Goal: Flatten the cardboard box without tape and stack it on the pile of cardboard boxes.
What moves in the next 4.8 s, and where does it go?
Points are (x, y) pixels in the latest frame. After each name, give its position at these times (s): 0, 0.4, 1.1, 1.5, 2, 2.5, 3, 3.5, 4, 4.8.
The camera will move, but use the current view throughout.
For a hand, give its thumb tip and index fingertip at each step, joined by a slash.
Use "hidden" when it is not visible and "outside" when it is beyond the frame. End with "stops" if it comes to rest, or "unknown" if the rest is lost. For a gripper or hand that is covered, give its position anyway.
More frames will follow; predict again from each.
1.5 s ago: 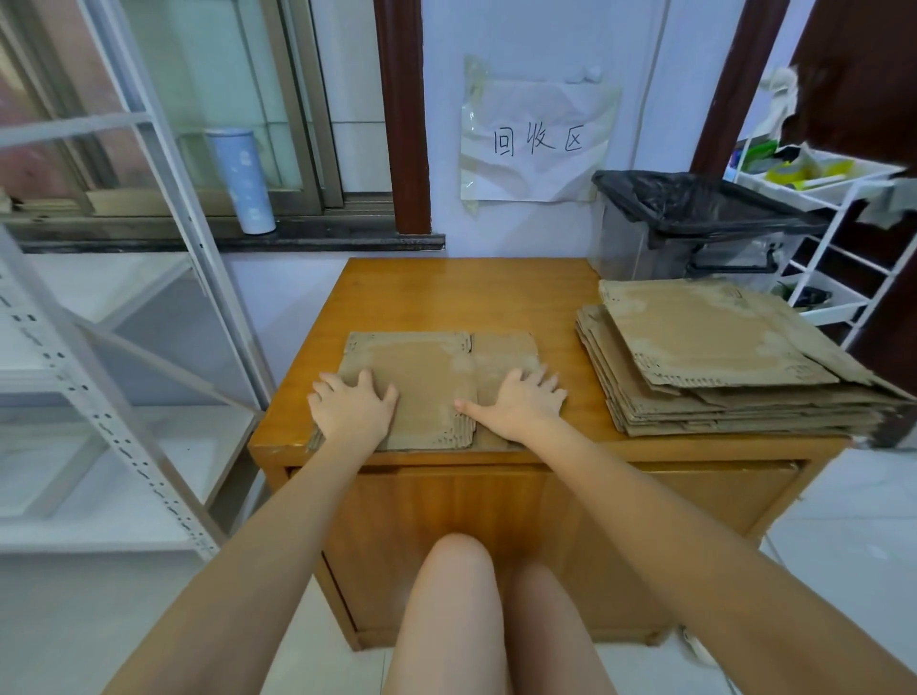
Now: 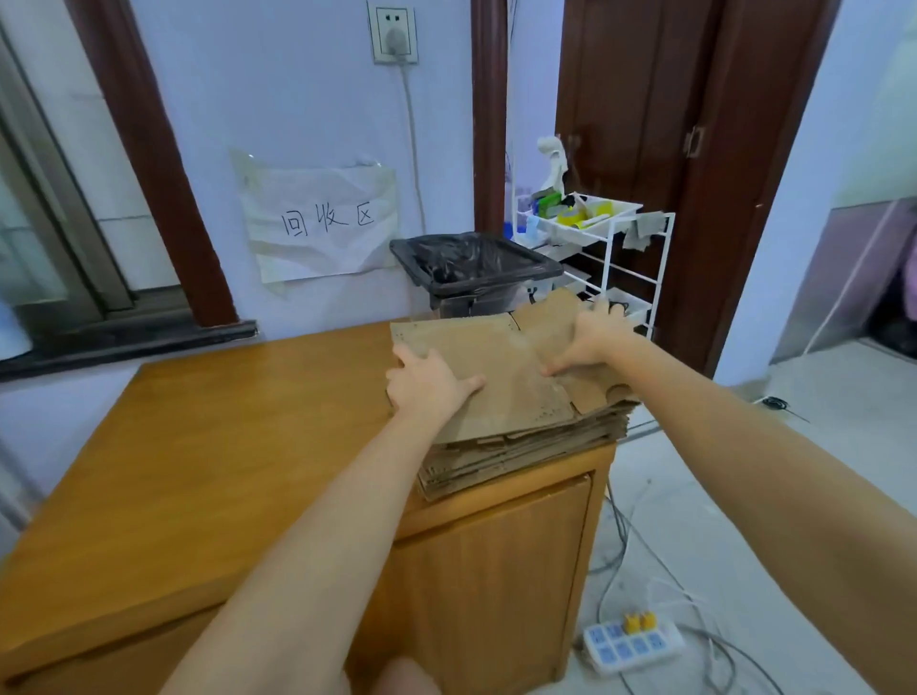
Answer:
flattened cardboard box: (509, 368) (496, 391) (490, 395) (430, 395) (314, 385) (352, 385) (413, 409) (392, 411) (346, 399) (322, 337)
stack of flattened cardboard boxes: (519, 437) (519, 437) (496, 433) (435, 442) (304, 431) (343, 424) (414, 447) (392, 447) (336, 433) (313, 349)
left hand: (484, 375)/(430, 365) (465, 397)/(407, 394) (454, 400)/(389, 390) (386, 401)/(323, 395) (260, 392)/(195, 388) (305, 387)/(233, 419) (368, 417)/(318, 440) (340, 421)/(302, 433) (281, 401)/(235, 414) (273, 339)/(241, 325)
right hand: (537, 372)/(581, 320) (529, 392)/(565, 358) (527, 394)/(568, 359) (467, 390)/(518, 350) (349, 381)/(412, 338) (396, 377)/(463, 359) (457, 392)/(500, 390) (440, 405)/(477, 402) (398, 397)/(441, 396) (363, 334)/(401, 324)

